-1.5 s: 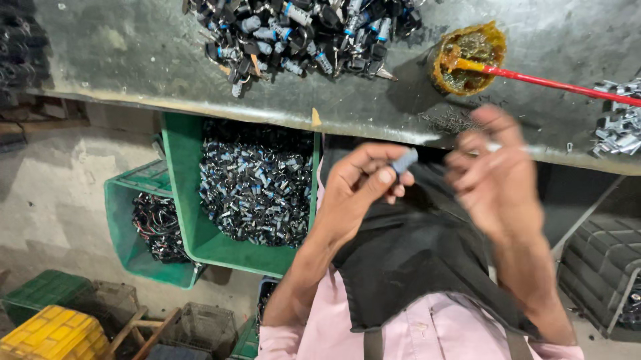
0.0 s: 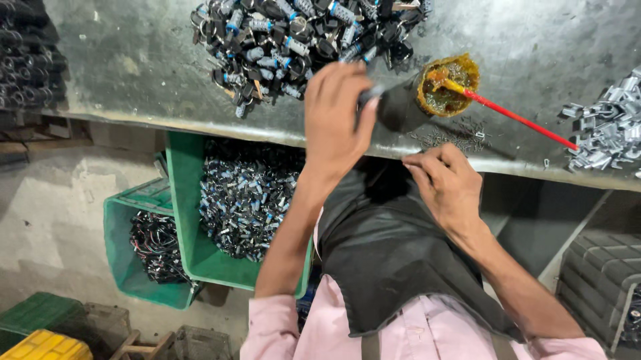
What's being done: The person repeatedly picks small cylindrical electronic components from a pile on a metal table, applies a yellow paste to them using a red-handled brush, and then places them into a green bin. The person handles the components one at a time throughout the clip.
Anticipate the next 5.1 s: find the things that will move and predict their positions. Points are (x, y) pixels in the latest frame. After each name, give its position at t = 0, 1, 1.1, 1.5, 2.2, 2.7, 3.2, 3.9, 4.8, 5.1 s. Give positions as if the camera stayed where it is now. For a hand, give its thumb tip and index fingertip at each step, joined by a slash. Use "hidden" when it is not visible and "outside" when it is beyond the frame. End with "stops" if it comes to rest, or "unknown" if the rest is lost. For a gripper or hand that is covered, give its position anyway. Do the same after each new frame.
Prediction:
red-handled brush: (506, 113) (506, 113) (506, 113) (543, 119) (503, 106) stops
gray-blue lock cylinder with keys: (370, 95) (398, 175) (403, 179) (406, 111) (342, 179) hidden hidden hidden hidden hidden
gray-blue lock cylinder with keys: hidden hidden hidden hidden hidden (365, 36) (379, 179) (386, 140) (388, 141) (374, 140)
left hand: (369, 100)/(361, 91) (391, 177)/(406, 167) (393, 179)/(411, 170) (393, 123)/(400, 115) (339, 181)/(351, 167) (368, 64)/(368, 56) (398, 178)/(401, 168) (395, 143)/(387, 147) (402, 143)/(393, 142) (383, 144)/(382, 133)
right hand: (408, 168)/(407, 156) (410, 182)/(419, 172) (413, 189)/(430, 164) (548, 121)/(548, 116) (450, 159)/(445, 146) (396, 165)/(399, 137) (419, 178)/(427, 170) (406, 156)/(412, 151) (414, 149)/(420, 146) (424, 152)/(429, 157)

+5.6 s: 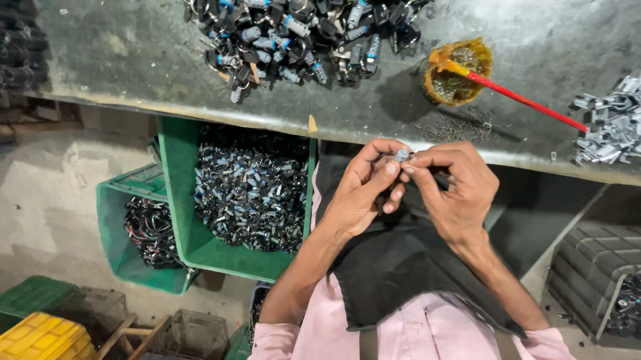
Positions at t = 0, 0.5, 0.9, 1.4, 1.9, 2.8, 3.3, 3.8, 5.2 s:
red-handled brush: (514, 96) (514, 96) (579, 111) (573, 125) (524, 97) stops
gray-blue lock cylinder with keys: (401, 156) (403, 163) (413, 116) (422, 107) (342, 183) hidden hidden hidden hidden
gray-blue lock cylinder with keys: hidden hidden hidden hidden hidden (375, 142) (386, 154) (401, 171) hidden
left hand: (393, 164)/(401, 153) (389, 170)/(400, 155) (396, 124)/(406, 116) (403, 111)/(416, 108) (329, 185)/(337, 170) (367, 146)/(387, 137) (377, 161)/(390, 148) (387, 170)/(404, 158) (294, 171)/(290, 162)
right hand: (408, 164)/(420, 159) (477, 168)/(475, 129) (578, 111)/(577, 110) (584, 123)/(577, 123) (443, 160)/(441, 143) (414, 159)/(424, 152) (405, 169)/(413, 161) (420, 177)/(436, 151) (421, 157)/(419, 134)

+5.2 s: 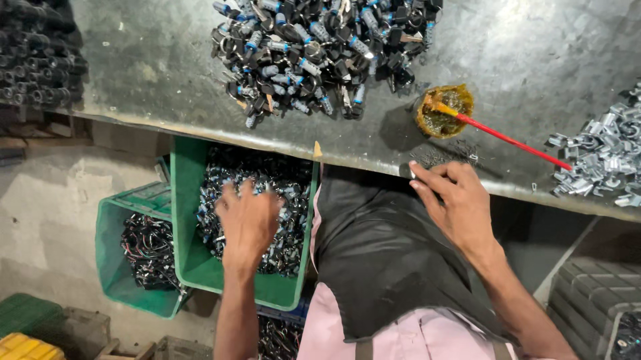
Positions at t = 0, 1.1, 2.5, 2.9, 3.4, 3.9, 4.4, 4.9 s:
gray-blue lock cylinder with keys: hidden (372, 178) (380, 171) (387, 184) (379, 161) (380, 158) (384, 167) (375, 181)
left hand: (297, 193)/(294, 184) (391, 185)/(390, 181) (399, 179)/(399, 170) (395, 187)/(397, 178) (388, 162)/(388, 170) (395, 157)/(386, 170) (400, 165)/(396, 179) (398, 179)/(397, 172)
right hand: (414, 184)/(413, 164) (405, 189)/(408, 181) (412, 178)/(413, 177) (409, 184)/(407, 183) (401, 170)/(404, 166) (399, 167)/(406, 166) (412, 173)/(415, 174) (409, 175)/(407, 175)

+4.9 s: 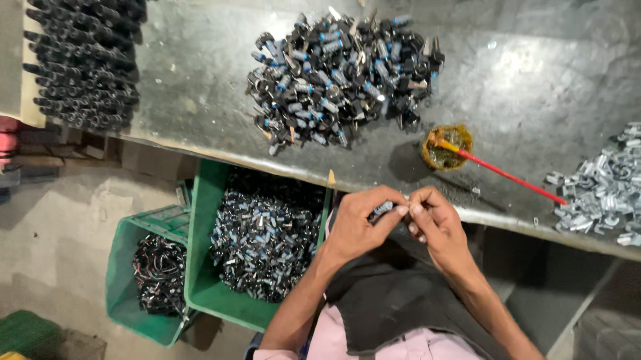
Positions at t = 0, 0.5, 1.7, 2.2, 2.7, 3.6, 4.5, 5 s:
red-handled brush: (502, 173) (502, 173) (502, 173) (502, 173) (502, 173) (502, 173) (536, 188) (499, 164)
gray-blue lock cylinder with keys: (382, 209) (377, 205) (396, 191) (410, 201) (406, 197) (395, 197) (415, 173) (334, 219)
left hand: (403, 208)/(402, 201) (397, 222)/(394, 223) (395, 195)/(404, 182) (403, 209)/(409, 197) (396, 205)/(405, 194) (391, 204)/(402, 194) (398, 174)/(408, 173) (334, 221)/(342, 207)
right hand: (414, 206)/(412, 206) (409, 227)/(409, 215) (427, 214)/(432, 212) (423, 210)/(430, 206) (416, 205)/(425, 199) (498, 189)/(494, 172) (538, 187)/(530, 187) (426, 217)/(424, 200)

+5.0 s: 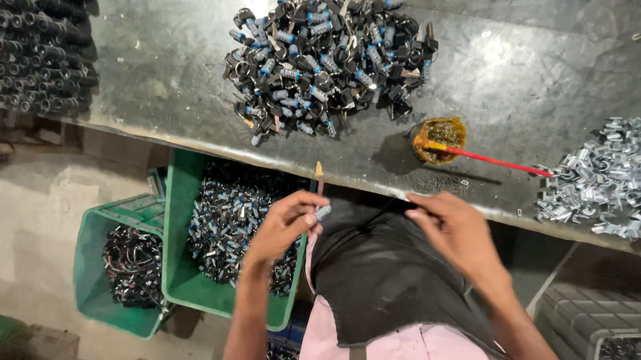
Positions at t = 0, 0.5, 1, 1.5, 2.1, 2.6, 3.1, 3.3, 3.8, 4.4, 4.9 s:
gray-blue lock cylinder with keys: hidden (327, 121) (328, 118) (328, 140) (309, 132) (290, 121) (330, 148) (343, 155) (394, 191) (400, 195) (395, 182)
left hand: (321, 215)/(330, 200) (340, 125)/(323, 128) (340, 115)/(321, 119) (333, 141)/(321, 138) (294, 124)/(312, 117) (276, 122)/(288, 101) (317, 152)/(330, 134) (331, 153)/(346, 140) (381, 199)/(376, 183) (386, 203)/(380, 197) (376, 194)/(388, 188)
right hand: (414, 210)/(412, 193) (384, 198)/(385, 184) (395, 201)/(398, 202) (391, 215)/(391, 210) (373, 218)/(378, 214) (443, 271)/(459, 267) (375, 184)/(379, 180) (391, 173)/(397, 172) (404, 181)/(411, 173) (411, 188)/(418, 181) (401, 198)/(410, 196)

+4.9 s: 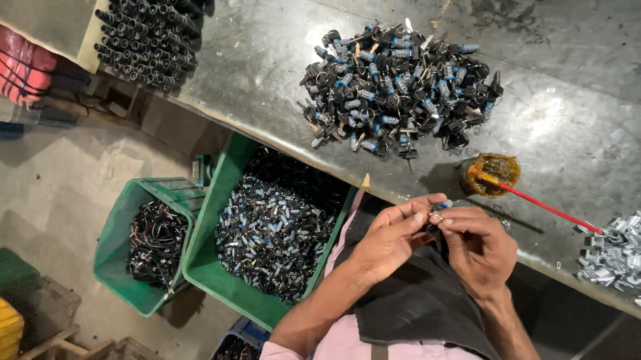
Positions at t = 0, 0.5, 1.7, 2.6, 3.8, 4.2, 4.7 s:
gray-blue lock cylinder with keys: (439, 208) (424, 211) (417, 223) (441, 242) (411, 211) (412, 217) (421, 214)
left hand: (418, 215)/(430, 213) (426, 219)/(433, 204) (419, 224)/(417, 220) (424, 233)/(439, 218) (404, 219)/(416, 205) (405, 223)/(416, 214) (410, 218)/(418, 209)
right hand: (442, 224)/(452, 223) (451, 222)/(459, 218) (442, 232)/(448, 228) (445, 219)/(446, 214) (423, 227)/(431, 223) (420, 227)/(428, 223) (529, 224)/(522, 207)

